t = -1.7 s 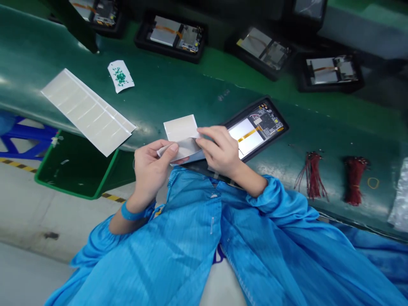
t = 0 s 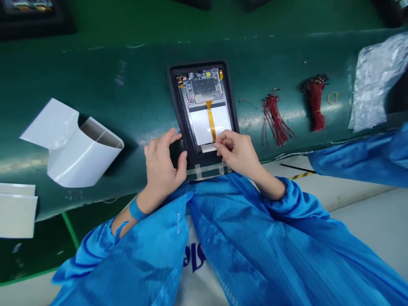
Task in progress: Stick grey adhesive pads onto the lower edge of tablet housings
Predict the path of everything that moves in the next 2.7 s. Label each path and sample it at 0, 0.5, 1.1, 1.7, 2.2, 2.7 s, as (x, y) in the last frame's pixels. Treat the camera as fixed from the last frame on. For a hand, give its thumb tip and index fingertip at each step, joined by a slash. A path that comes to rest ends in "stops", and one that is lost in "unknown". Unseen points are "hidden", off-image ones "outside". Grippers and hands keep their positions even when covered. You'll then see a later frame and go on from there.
grey adhesive pad: (208, 148) (208, 147) (214, 144) stops
left hand: (184, 154)/(175, 129) (198, 162)/(205, 144) (198, 159)/(210, 146) (205, 158)/(216, 145) (215, 156)/(233, 144) (185, 82)/(176, 47)
right hand: (214, 146)/(216, 149) (216, 145)/(217, 148) (252, 99)/(254, 100) (230, 143)/(228, 147) (230, 144)/(229, 147) (238, 143)/(234, 140)

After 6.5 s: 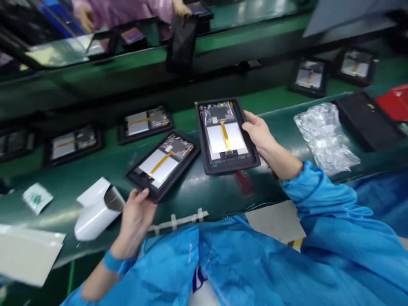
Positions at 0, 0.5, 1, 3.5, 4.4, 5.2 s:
white backing sheet of grey pads: (99, 210) (99, 210) (99, 210) (99, 210) (122, 239) (125, 235)
open tablet housing in black tray: (226, 134) (201, 167) (206, 160) hidden (173, 185) (173, 185)
left hand: (153, 186)/(146, 187) (152, 188)/(152, 180) (163, 185)/(168, 174) unknown
right hand: (242, 124)/(238, 110) (218, 164)/(222, 146) (214, 156)/(223, 135) unknown

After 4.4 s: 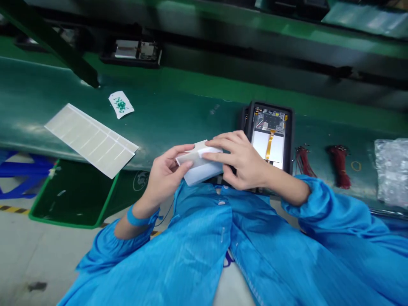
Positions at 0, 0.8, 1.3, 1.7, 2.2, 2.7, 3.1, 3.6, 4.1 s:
white backing sheet of grey pads: (200, 162) (202, 161) (201, 164) (200, 162) (201, 160) (201, 161) (200, 163) (200, 163) (200, 127)
grey adhesive pad: hidden (203, 156) (197, 153) (203, 158) (229, 100) (224, 106) (219, 110) (216, 118) (325, 123)
grey adhesive pad: hidden hidden hidden hidden (205, 156) (210, 152) (214, 149) (212, 154) (288, 153)
left hand: (196, 163)/(194, 146) (215, 163)/(205, 142) (208, 156)/(204, 150) (212, 162)/(201, 146) (205, 157)/(196, 148) (206, 155)/(202, 145) (207, 151)/(204, 151) (204, 147)/(204, 149) (205, 171)/(212, 169)
right hand: (218, 164)/(203, 157) (216, 150)/(208, 150) (211, 157)/(203, 157) (210, 154)/(209, 153) (226, 143)/(230, 115) (219, 148)/(222, 116) (221, 143)/(218, 122) (229, 142)/(219, 125) (297, 154)/(316, 132)

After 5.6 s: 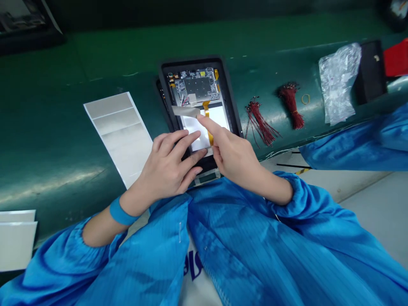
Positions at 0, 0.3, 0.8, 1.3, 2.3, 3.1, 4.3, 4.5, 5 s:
grey adhesive pad: (186, 111) (216, 89) (250, 64) (302, 40) hidden (219, 102) (291, 61) (288, 64) (295, 49)
left hand: (198, 168)/(205, 151) (207, 168)/(215, 149) (212, 155)/(221, 137) (244, 107)/(243, 107) (230, 121)/(228, 119) (208, 164)/(215, 159) (219, 159)/(224, 159) (212, 163)/(223, 157) (190, 126)/(197, 118)
right hand: (216, 145)/(198, 117) (253, 121)/(292, 73) (248, 101)/(253, 75) (251, 103)/(278, 54) unknown

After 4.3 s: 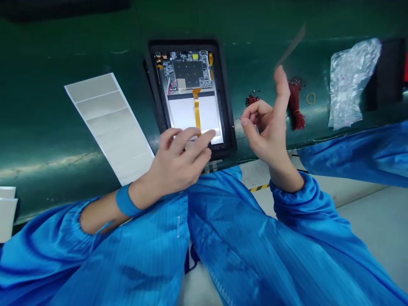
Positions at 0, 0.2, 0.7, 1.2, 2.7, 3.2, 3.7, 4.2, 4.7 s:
open tablet housing in black tray: (190, 98) (190, 98) (190, 98) (194, 107) outside stops
open tablet housing in black tray: hidden hidden outside outside outside outside (147, 33) (188, 102) (188, 102)
grey adhesive pad: (291, 47) (289, 51) (299, 32) (257, 41) hidden outside outside (186, 7) (197, 146)
left hand: (205, 155)/(210, 155) (198, 158)/(210, 153) (174, 115)/(181, 107) (166, 60)/(155, 69) outside (58, 12)/(45, 12) (108, 108)/(110, 109) (139, 141)/(138, 134) (163, 149)/(169, 141)
right hand: (241, 120)/(282, 61) (243, 118)/(282, 66) (239, 110)/(283, 50) (217, 104)/(245, 56) unknown

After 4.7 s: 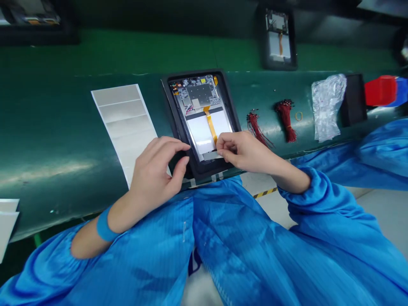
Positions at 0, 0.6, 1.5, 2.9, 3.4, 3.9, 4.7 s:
grey adhesive pad: (212, 156) (213, 154) (216, 152) hidden (219, 151) (219, 151) hidden
left hand: (185, 158)/(190, 151) (200, 166)/(212, 158) (213, 164)/(226, 149) (239, 137)/(240, 139) (209, 157)/(222, 148) (213, 162)/(225, 155) (225, 168)/(231, 158)
right hand: (220, 154)/(223, 156) (222, 152)/(223, 154) (242, 130)/(239, 130) (252, 141)/(244, 131) (237, 147)/(237, 153) (239, 148)/(236, 153) (247, 128)/(242, 124)

